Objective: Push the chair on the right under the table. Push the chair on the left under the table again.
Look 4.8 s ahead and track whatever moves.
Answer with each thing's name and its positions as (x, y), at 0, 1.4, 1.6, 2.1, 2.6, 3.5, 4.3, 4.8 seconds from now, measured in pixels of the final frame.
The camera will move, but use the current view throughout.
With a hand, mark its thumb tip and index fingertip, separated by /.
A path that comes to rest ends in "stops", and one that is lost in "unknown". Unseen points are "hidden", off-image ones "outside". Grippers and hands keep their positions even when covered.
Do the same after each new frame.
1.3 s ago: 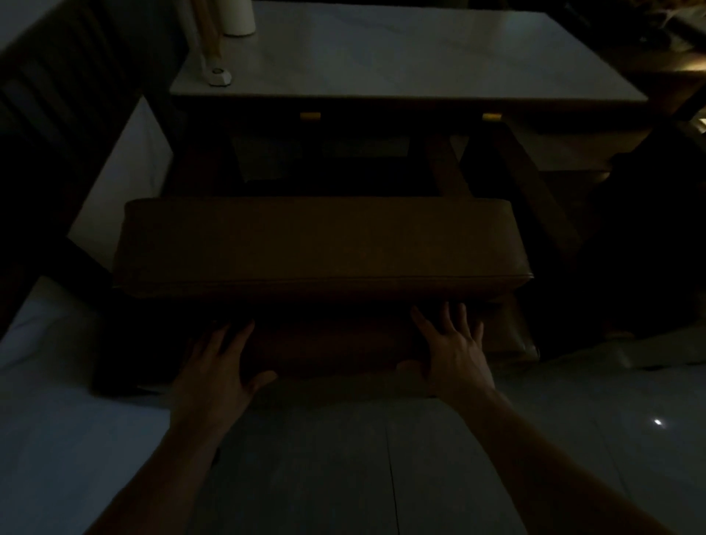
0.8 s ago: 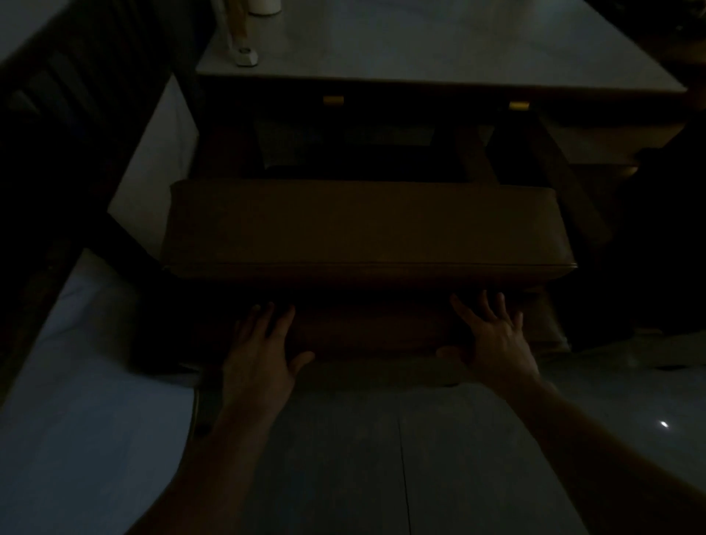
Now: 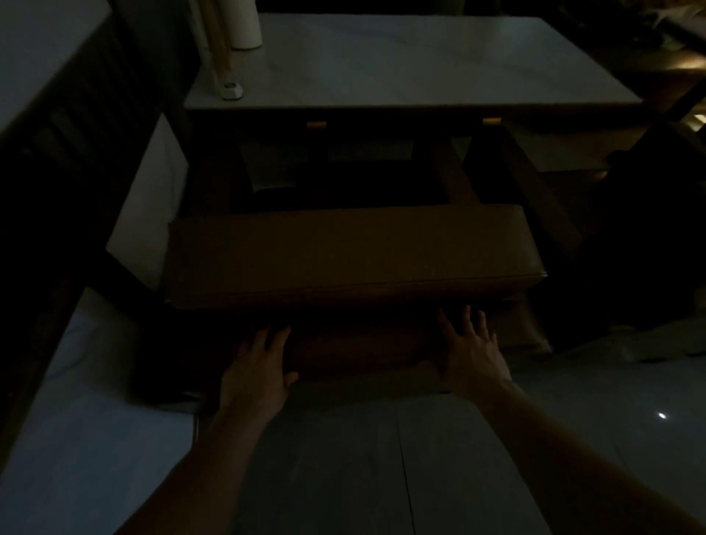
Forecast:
brown leather armchair: (629, 237) (629, 237) (629, 237) (629, 237) outside outside outside outside
left hand: (300, 365)/(285, 319) outside outside outside outside outside outside outside
right hand: (420, 358)/(442, 304) outside outside outside outside outside outside outside

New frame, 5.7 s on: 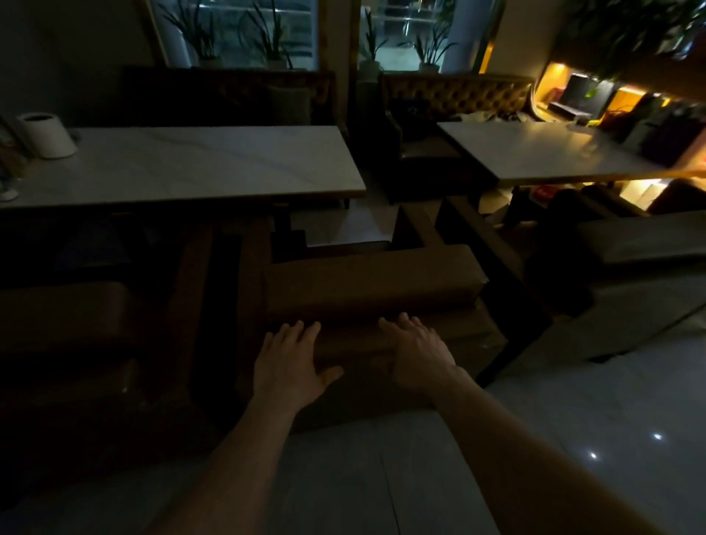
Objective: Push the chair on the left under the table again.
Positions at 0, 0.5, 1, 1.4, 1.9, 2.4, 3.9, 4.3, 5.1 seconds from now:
brown leather armchair: (618, 259) (618, 259) (618, 259) (618, 259) (618, 259) (621, 256) (625, 265) (634, 268) (626, 261)
left hand: (347, 366)/(316, 317) (444, 349)/(411, 294) (646, 334)/(605, 281) (674, 304)/(641, 266) (669, 284)/(640, 255) (647, 292)/(624, 268) (621, 306)/(606, 284) (636, 316)/(619, 292) (617, 311)/(602, 284)
right hand: (372, 360)/(381, 313) (479, 349)/(486, 302) (677, 340)/(676, 296) (697, 317)/(698, 282) (681, 286)/(679, 267) (665, 285)/(663, 260) (652, 301)/(653, 278) (665, 306)/(662, 284) (652, 300)/(653, 273)

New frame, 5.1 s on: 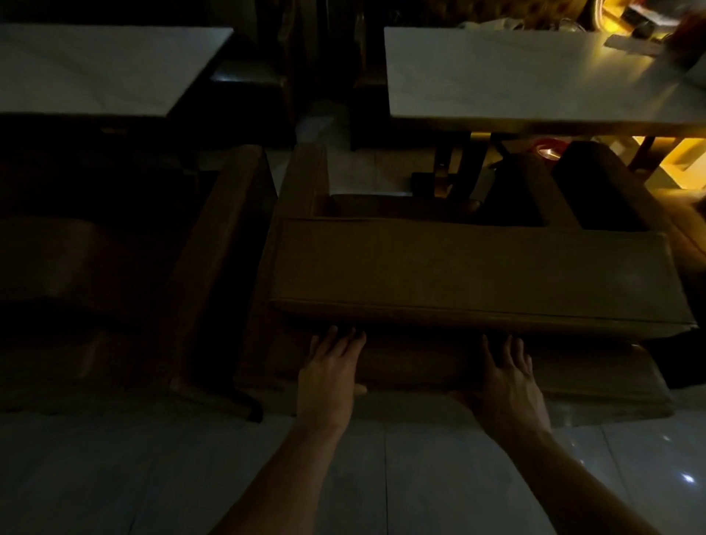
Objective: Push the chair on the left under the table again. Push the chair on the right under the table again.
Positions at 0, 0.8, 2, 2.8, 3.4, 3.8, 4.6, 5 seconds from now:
brown leather armchair: (469, 289) (466, 289) (466, 293) (466, 293) (480, 288) (478, 299) (484, 296) (473, 298)
left hand: (366, 387)/(363, 330) (384, 376)/(373, 328) (417, 488)/(369, 376) (425, 396)/(399, 330) (397, 383)/(383, 333) (392, 398)/(378, 347) (404, 387)/(389, 338) (405, 389)/(391, 340)
right hand: (446, 383)/(487, 327) (451, 389)/(479, 336) (517, 501)/(537, 380) (525, 404)/(542, 342) (509, 389)/(529, 339) (509, 401)/(527, 354) (514, 396)/(532, 342) (532, 412)/(546, 354)

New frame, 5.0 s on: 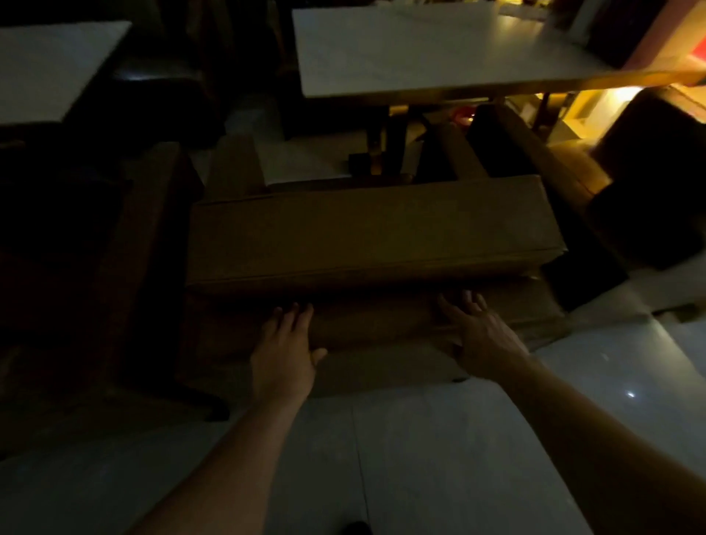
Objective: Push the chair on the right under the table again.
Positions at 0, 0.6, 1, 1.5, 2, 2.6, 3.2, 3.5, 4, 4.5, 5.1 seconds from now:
brown leather armchair: (375, 252) (318, 276) stops
brown leather armchair: (629, 188) (629, 188) (629, 188) (629, 188) (629, 188) outside outside outside outside outside outside
left hand: (326, 343)/(308, 302) (472, 328)/(445, 290) (657, 326)/(613, 281) outside outside outside outside outside outside outside outside
right hand: (436, 340)/(443, 290) (557, 341)/(573, 290) outside outside outside outside outside outside outside outside outside

